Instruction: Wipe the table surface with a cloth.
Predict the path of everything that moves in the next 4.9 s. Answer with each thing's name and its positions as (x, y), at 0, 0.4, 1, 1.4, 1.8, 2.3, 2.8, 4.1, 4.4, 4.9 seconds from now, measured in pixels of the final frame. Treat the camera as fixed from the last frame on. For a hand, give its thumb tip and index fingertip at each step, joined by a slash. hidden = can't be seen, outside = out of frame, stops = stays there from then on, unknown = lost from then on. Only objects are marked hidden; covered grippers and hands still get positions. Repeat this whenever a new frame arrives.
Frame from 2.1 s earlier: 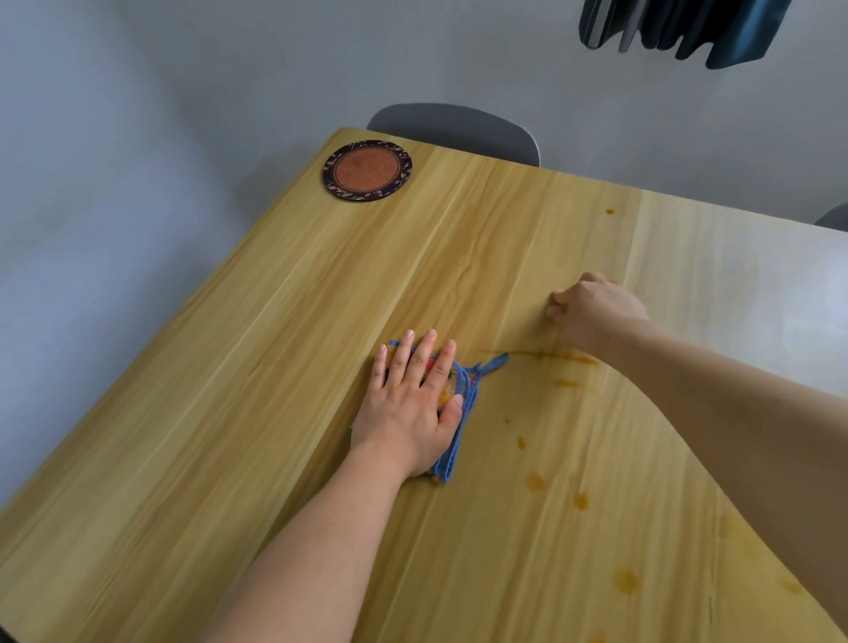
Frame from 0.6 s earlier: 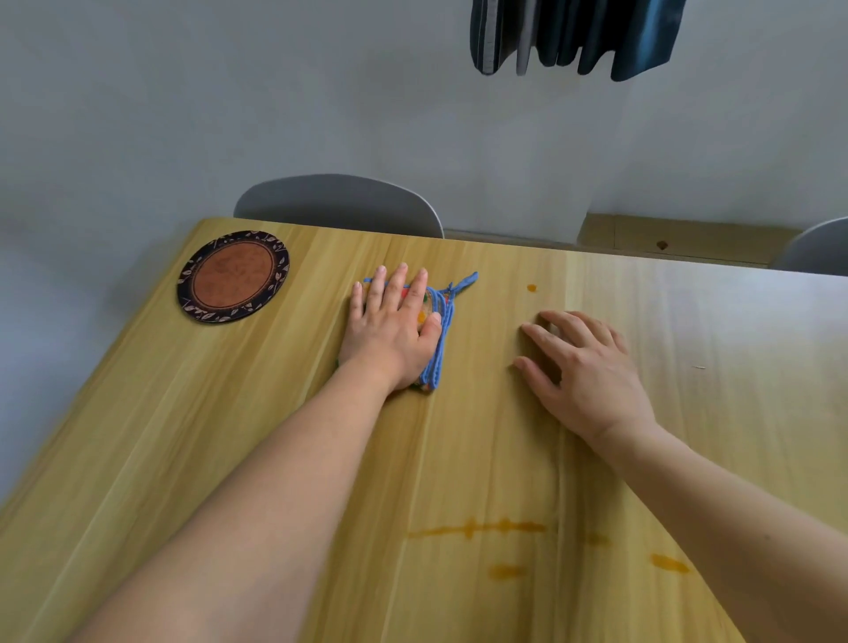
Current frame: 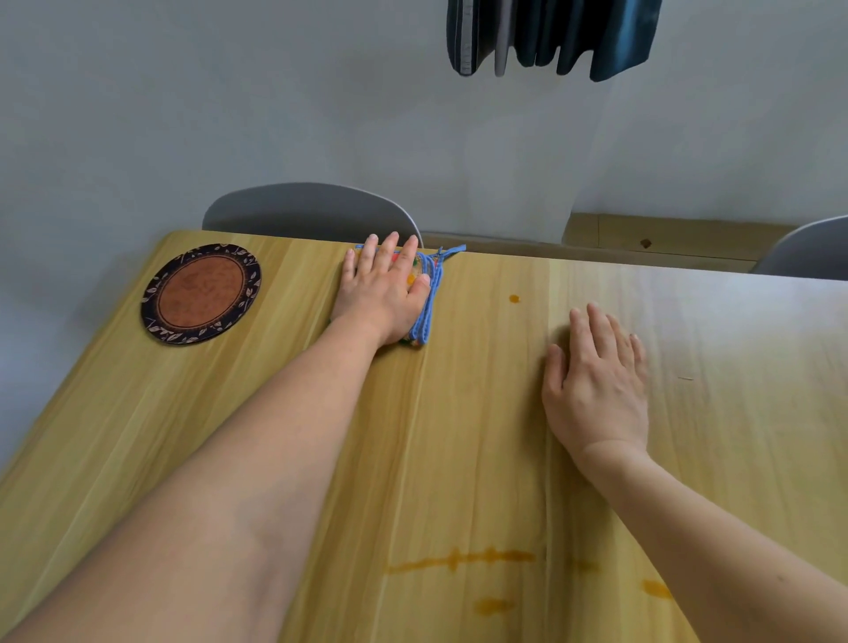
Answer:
folded blue-edged patterned cloth: (390, 293) (415, 294) (483, 299) (482, 301) (477, 333) (460, 391) (442, 469) outside outside outside
left hand: (420, 272)/(408, 235) (443, 274)/(430, 237) (511, 277)/(494, 238) (512, 277)/(494, 237) (509, 313)/(491, 268) (500, 371)/(480, 319) (484, 445)/(462, 383) outside/(420, 587) outside/(411, 634) outside
right hand: (558, 347)/(581, 308) (557, 350)/(575, 316) (564, 354)/(576, 321) (563, 358)/(575, 320) (560, 356)/(574, 320) (552, 400)/(562, 370) (540, 448)/(562, 392) outside outside outside

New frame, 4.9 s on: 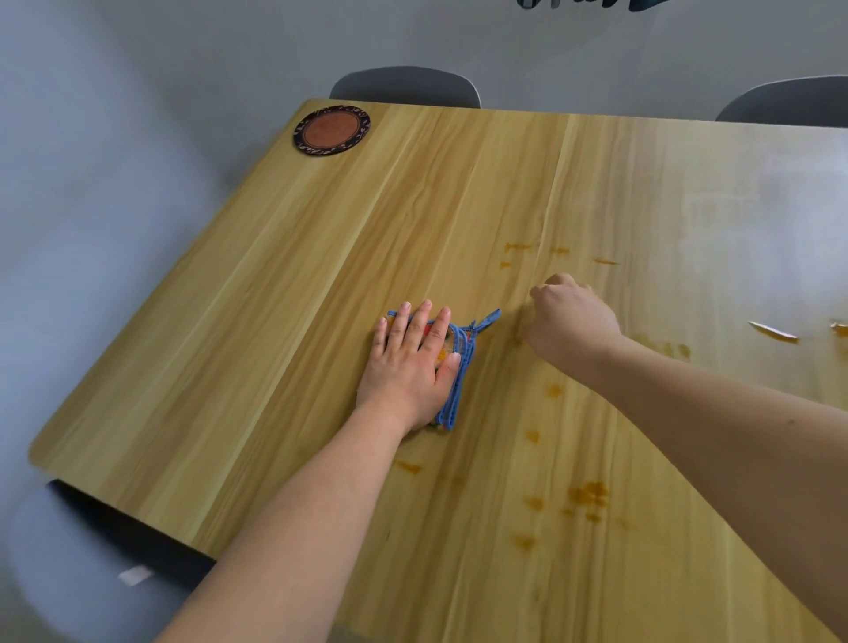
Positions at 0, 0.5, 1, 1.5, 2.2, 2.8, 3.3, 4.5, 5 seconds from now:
folded blue-edged patterned cloth: (419, 369) (381, 459) (352, 544) (404, 572) (442, 454) (468, 377) (484, 328) (513, 208) (522, 162)
left hand: (451, 350)/(440, 306) (418, 441)/(404, 384) (392, 531)/(383, 455) (448, 547)/(432, 473) (483, 431)/(465, 370) (502, 354)/(482, 305) (518, 304)/(497, 263) (543, 186)/(528, 154) (547, 143)/(533, 118)
right hand: (545, 318)/(541, 314) (470, 427)/(479, 403) (466, 428)/(480, 395) (534, 379)/(537, 360) (551, 331)/(569, 306) (551, 332)/(571, 307) (617, 238)/(608, 253) (626, 180)/(634, 173) (642, 171)/(657, 156)

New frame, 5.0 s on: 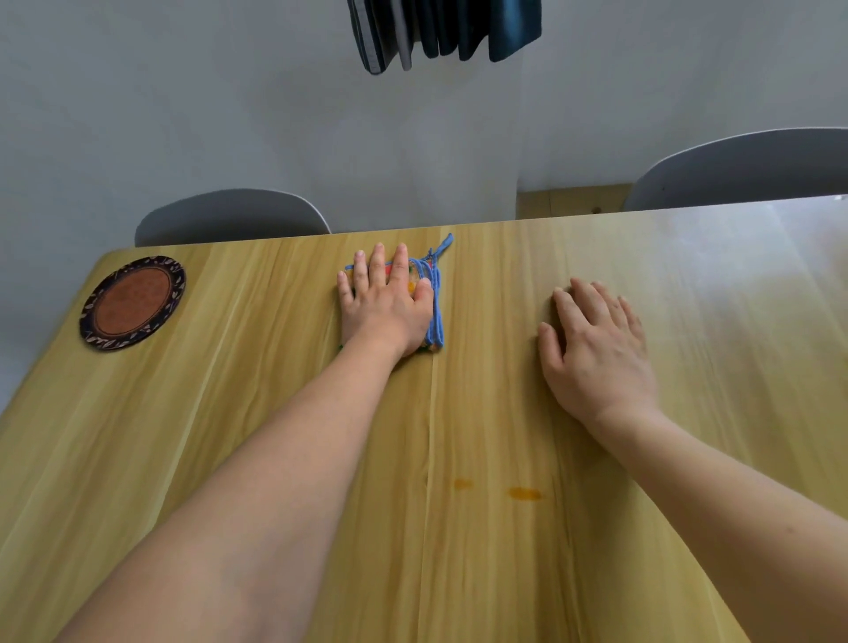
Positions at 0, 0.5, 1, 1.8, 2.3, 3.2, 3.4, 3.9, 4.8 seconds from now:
folded blue-edged patterned cloth: (394, 305) (397, 263) (458, 258) (461, 289) (458, 356) (447, 474) (444, 473) (444, 479) outside
left hand: (418, 279)/(394, 243) (420, 239)/(402, 209) (483, 234)/(465, 202) (490, 263)/(468, 228) (493, 331)/(466, 284) (486, 444)/(457, 382) (484, 442)/(456, 381) (483, 451)/(455, 391) outside/(436, 577)
right hand: (545, 323)/(560, 287) (555, 321)/(573, 284) (559, 321)/(571, 285) (559, 327)/(570, 288) (557, 380)/(567, 349) (562, 447)/(571, 390) (560, 447)/(569, 391) (562, 446)/(572, 386) (578, 589)/(579, 545)

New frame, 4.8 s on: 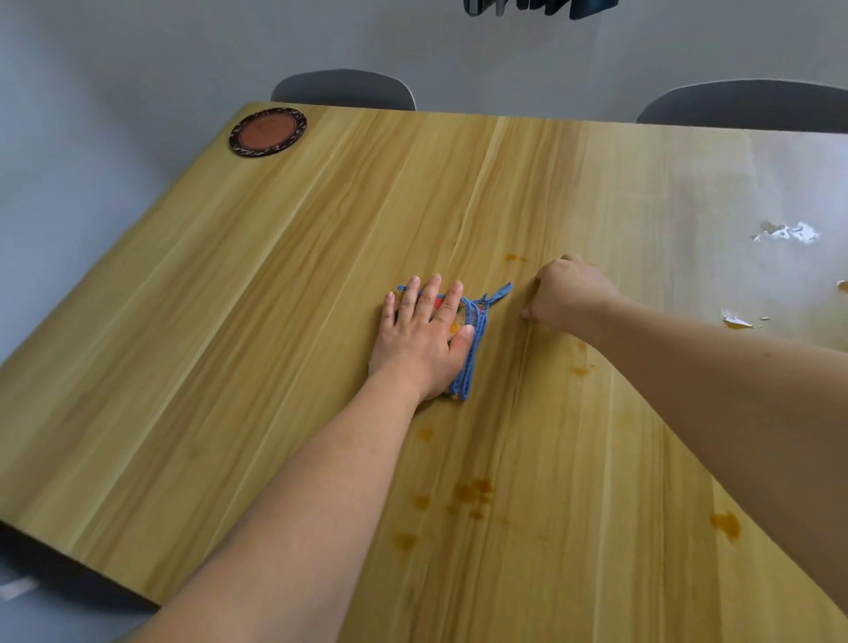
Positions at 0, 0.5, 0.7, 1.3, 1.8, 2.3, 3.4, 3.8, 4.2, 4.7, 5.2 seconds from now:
folded blue-edged patterned cloth: (432, 342) (409, 398) (397, 425) (365, 510) (339, 590) (403, 638) (464, 429) (478, 364) (485, 317) (494, 267) (501, 220)
left hand: (465, 322)/(452, 278) (446, 377)/(433, 325) (436, 407)/(423, 352) (405, 492)/(393, 425) (385, 569)/(371, 493) (454, 613)/(430, 526) (504, 401)/(481, 342) (515, 339)/(491, 289) (521, 290)/(499, 246) (524, 244)/(507, 205) (531, 199)/(515, 166)
right hand: (536, 303)/(544, 290) (510, 404)/(523, 372) (497, 443)/(511, 396) (508, 447)/(531, 426) (520, 482)/(551, 448) (524, 478)/(550, 437) (581, 289)/(587, 277) (580, 281)/(580, 276) (605, 217)/(604, 211) (618, 207)/(626, 195) (619, 203)/(641, 176)

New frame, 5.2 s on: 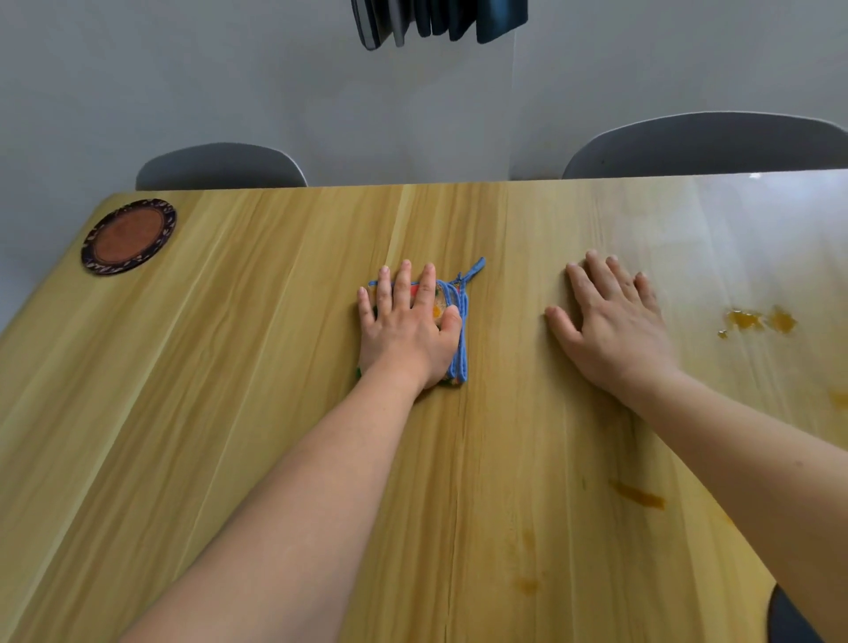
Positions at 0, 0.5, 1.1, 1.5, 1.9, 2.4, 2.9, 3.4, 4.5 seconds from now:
folded blue-edged patterned cloth: (416, 331) (431, 249) (438, 221) (503, 219) (506, 218) (506, 223) (503, 275) (500, 346) (502, 441)
left hand: (447, 304)/(423, 260) (458, 226)/(437, 194) (464, 198)/(448, 170) (532, 195)/(517, 162) (535, 195)/(524, 168) (539, 201)/(524, 173) (540, 248)/(523, 211) (542, 321)/(520, 274) (546, 412)/(523, 351)
right hand: (553, 304)/(576, 259) (561, 297)/(575, 258) (569, 297)/(577, 257) (591, 296)/(602, 255) (591, 299)/(601, 259) (591, 301)/(599, 262) (591, 303)/(598, 266) (581, 316)/(582, 282) (579, 389)/(596, 319)

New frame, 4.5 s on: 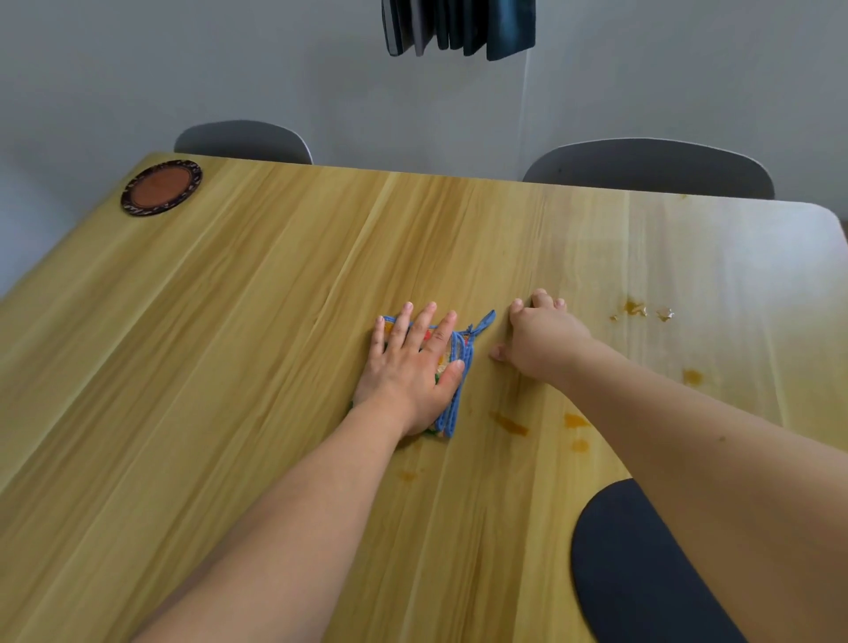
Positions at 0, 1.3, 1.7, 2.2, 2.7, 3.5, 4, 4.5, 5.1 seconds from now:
folded blue-edged patterned cloth: (419, 375) (382, 506) (353, 584) outside outside outside outside outside (478, 563)
left hand: (456, 356)/(448, 308) (426, 491)/(416, 424) (399, 566)/(389, 488) outside/(337, 624) outside outside outside outside/(484, 573) (529, 534)/(497, 455)
right hand: (491, 346)/(520, 295) (468, 585)/(484, 452) (465, 593)/(485, 467) outside/(408, 597) outside/(403, 624) outside outside outside (619, 409)/(603, 375)

